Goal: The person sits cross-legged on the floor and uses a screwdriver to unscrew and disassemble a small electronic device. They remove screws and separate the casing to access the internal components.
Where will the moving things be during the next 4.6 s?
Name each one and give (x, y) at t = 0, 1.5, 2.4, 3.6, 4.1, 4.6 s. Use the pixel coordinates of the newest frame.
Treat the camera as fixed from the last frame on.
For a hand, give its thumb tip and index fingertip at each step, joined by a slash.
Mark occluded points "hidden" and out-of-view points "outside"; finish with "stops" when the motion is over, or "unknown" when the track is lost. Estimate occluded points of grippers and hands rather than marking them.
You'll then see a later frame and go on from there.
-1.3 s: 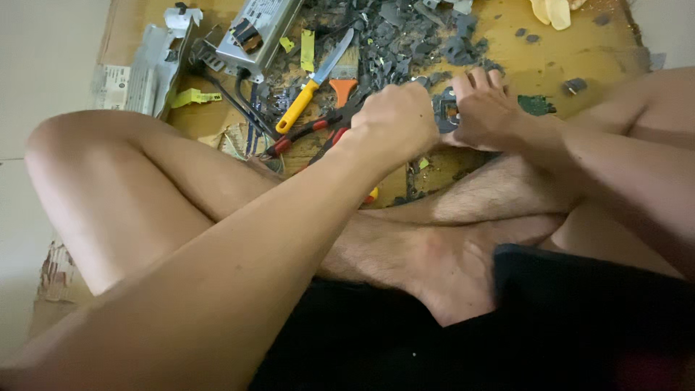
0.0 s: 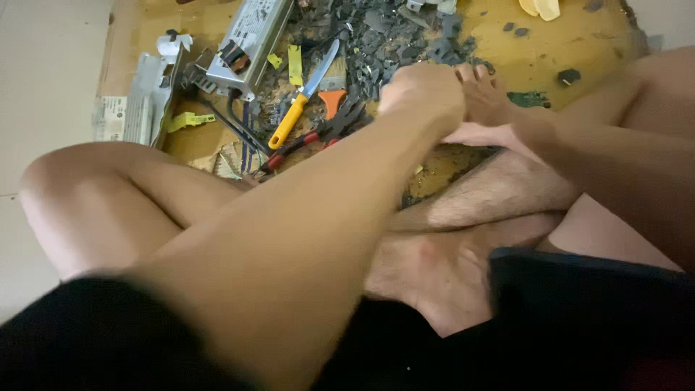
green circuit board with gray potting: (478, 106) (450, 104) (463, 108) stops
left hand: (435, 104)/(436, 110) (393, 139)/(391, 131) (430, 108)/(426, 101) (398, 110)/(396, 120) (422, 93)/(413, 106) (435, 83)/(418, 95)
right hand: (440, 120)/(441, 77) (428, 104)/(436, 81) (438, 129)/(444, 85) (436, 126)/(452, 79) stops

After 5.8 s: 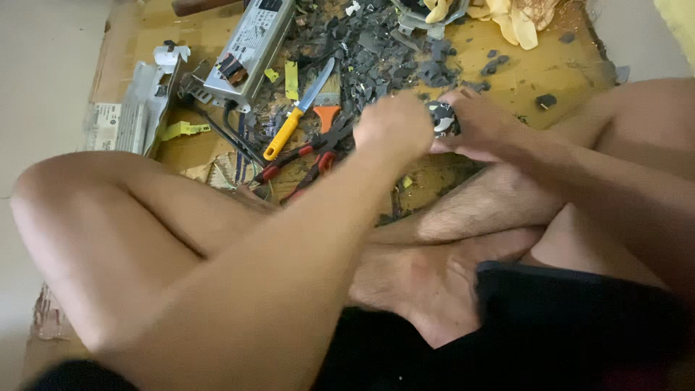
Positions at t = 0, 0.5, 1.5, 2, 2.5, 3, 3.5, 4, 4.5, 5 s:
green circuit board with gray potting: (447, 121) (450, 125) (451, 122) (446, 128) (449, 130) (452, 131) (456, 132) (447, 126) (447, 128) (447, 132)
left hand: (415, 124)/(415, 132) (435, 137)/(426, 146) (421, 143)/(418, 136) (376, 144)/(387, 157) (394, 136)/(390, 144) (394, 138)/(398, 142) (428, 133)/(424, 131) (414, 174)/(419, 165) (372, 123)/(397, 115) (389, 135)/(387, 155)
right hand: (416, 147)/(437, 106) (442, 148)/(449, 117) (451, 140)/(440, 99) (424, 153)/(438, 104) (424, 157)/(437, 103) (425, 154)/(437, 111) (425, 153)/(438, 106) (423, 151)/(436, 101) (420, 155)/(434, 101) (420, 157)/(436, 110)

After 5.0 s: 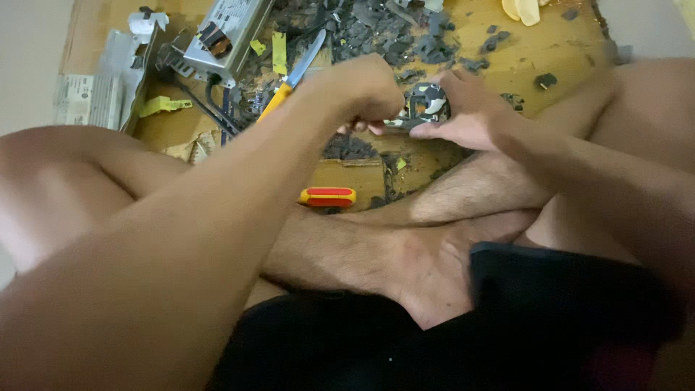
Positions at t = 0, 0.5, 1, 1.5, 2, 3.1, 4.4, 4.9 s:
green circuit board with gray potting: (440, 105) (438, 105) (421, 105) (461, 113) (435, 103) (431, 108) (453, 114) (441, 107)
left hand: (379, 106)/(376, 128) (345, 131)/(347, 137) (355, 122)/(358, 131) (384, 121)/(412, 95) (360, 142)/(378, 140) (366, 139)/(376, 141) (384, 110)/(435, 53) (384, 121)/(381, 126)
right hand: (411, 132)/(429, 82) (407, 133)/(428, 76) (409, 135)/(410, 75) (424, 108)/(416, 97) (427, 92)/(410, 81) (401, 117)/(418, 87) (404, 117)/(399, 110) (396, 113)/(414, 89)

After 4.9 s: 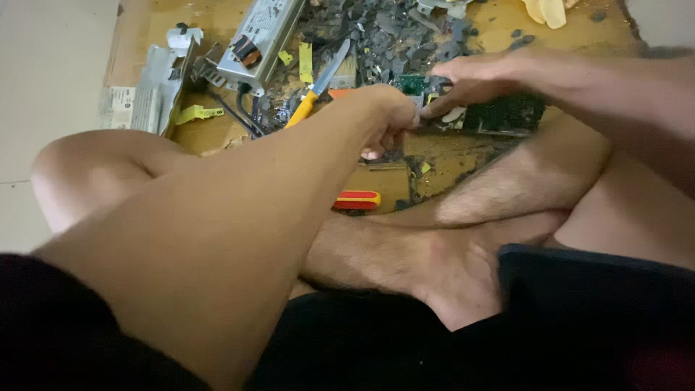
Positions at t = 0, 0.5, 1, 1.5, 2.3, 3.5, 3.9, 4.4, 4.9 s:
green circuit board with gray potting: (465, 111) (458, 104) (455, 103) (454, 117) (483, 115) (463, 110) (456, 107) (455, 109) (473, 88)
thin metal-shaft screwdriver: hidden (412, 124) (419, 147) hidden hidden hidden hidden hidden (415, 120)
left hand: (408, 125)/(405, 130) (415, 128)/(411, 137) (404, 162)/(409, 159) (403, 136)/(402, 129) (453, 132)/(451, 118) (435, 127)/(435, 128) (427, 126)/(402, 118) (398, 135)/(410, 142) (400, 126)/(414, 136)
right hand: (420, 117)/(437, 94) (428, 101)/(442, 72) (433, 130)/(439, 73) (442, 143)/(440, 99) (444, 141)/(448, 126) (438, 129)/(452, 95) (434, 135)/(447, 86) (441, 140)/(446, 87) (437, 76)/(449, 75)

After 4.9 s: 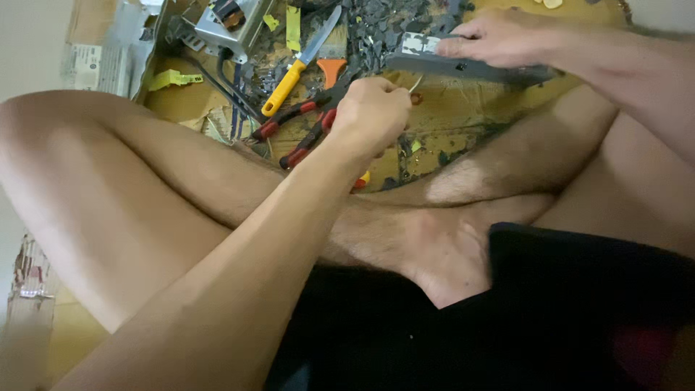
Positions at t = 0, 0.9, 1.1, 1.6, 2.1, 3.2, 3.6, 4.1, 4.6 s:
green circuit board with gray potting: (469, 63) (459, 56) (462, 61) (470, 59) (456, 72) (444, 86) (441, 85) stops
thin metal-shaft screwdriver: (412, 90) (405, 90) (408, 85) (443, 64) hidden (385, 87) hidden hidden hidden
left hand: (396, 96)/(409, 109) (390, 96)/(400, 104) (391, 96)/(404, 105) (427, 82)/(435, 95) (408, 71)/(413, 88) (372, 92)/(378, 113) (367, 94)/(383, 110) (371, 99)/(380, 91) (374, 97)/(379, 109)
right hand: (434, 47)/(445, 48) (450, 41)/(478, 22) (460, 72)/(478, 49) (456, 68)/(498, 72) (431, 101)/(475, 80) (438, 90)/(434, 63) (417, 93)/(451, 78) (416, 92)/(449, 72) (418, 92)/(454, 80)

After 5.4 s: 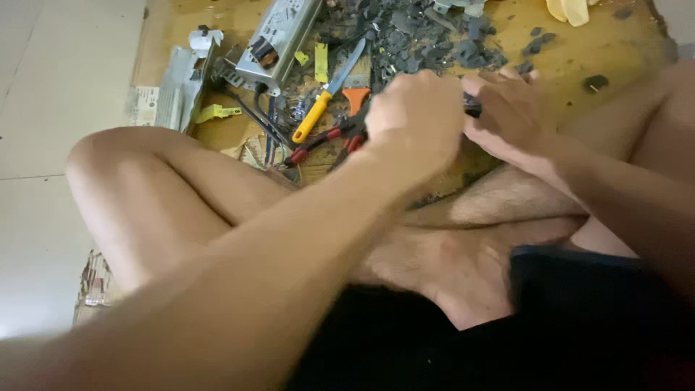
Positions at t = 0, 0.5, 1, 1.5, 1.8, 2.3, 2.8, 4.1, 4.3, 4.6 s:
green circuit board with gray potting: (471, 106) (462, 101) (450, 121) (435, 126) (435, 125) (436, 134) (434, 138) (443, 120) stops
thin metal-shaft screwdriver: hidden hidden (388, 107) (398, 120) (391, 125) (397, 130) (392, 139) hidden hidden hidden
left hand: (425, 126)/(439, 118) (419, 127)/(431, 117) (383, 116)/(395, 115) (390, 127)/(395, 131) (384, 137)/(394, 140) (382, 137)/(390, 150) (374, 150)/(375, 150) (407, 138)/(397, 142) (415, 126)/(411, 135) (400, 156)/(402, 159)
right hand: (466, 112)/(465, 99) (436, 106)/(471, 107) (426, 127)/(453, 112) (428, 113)/(448, 112) (431, 110)/(451, 113) (437, 105)/(452, 100) (410, 143)/(445, 148) (419, 150)/(443, 102) (450, 140)/(454, 113) (422, 141)/(442, 95)

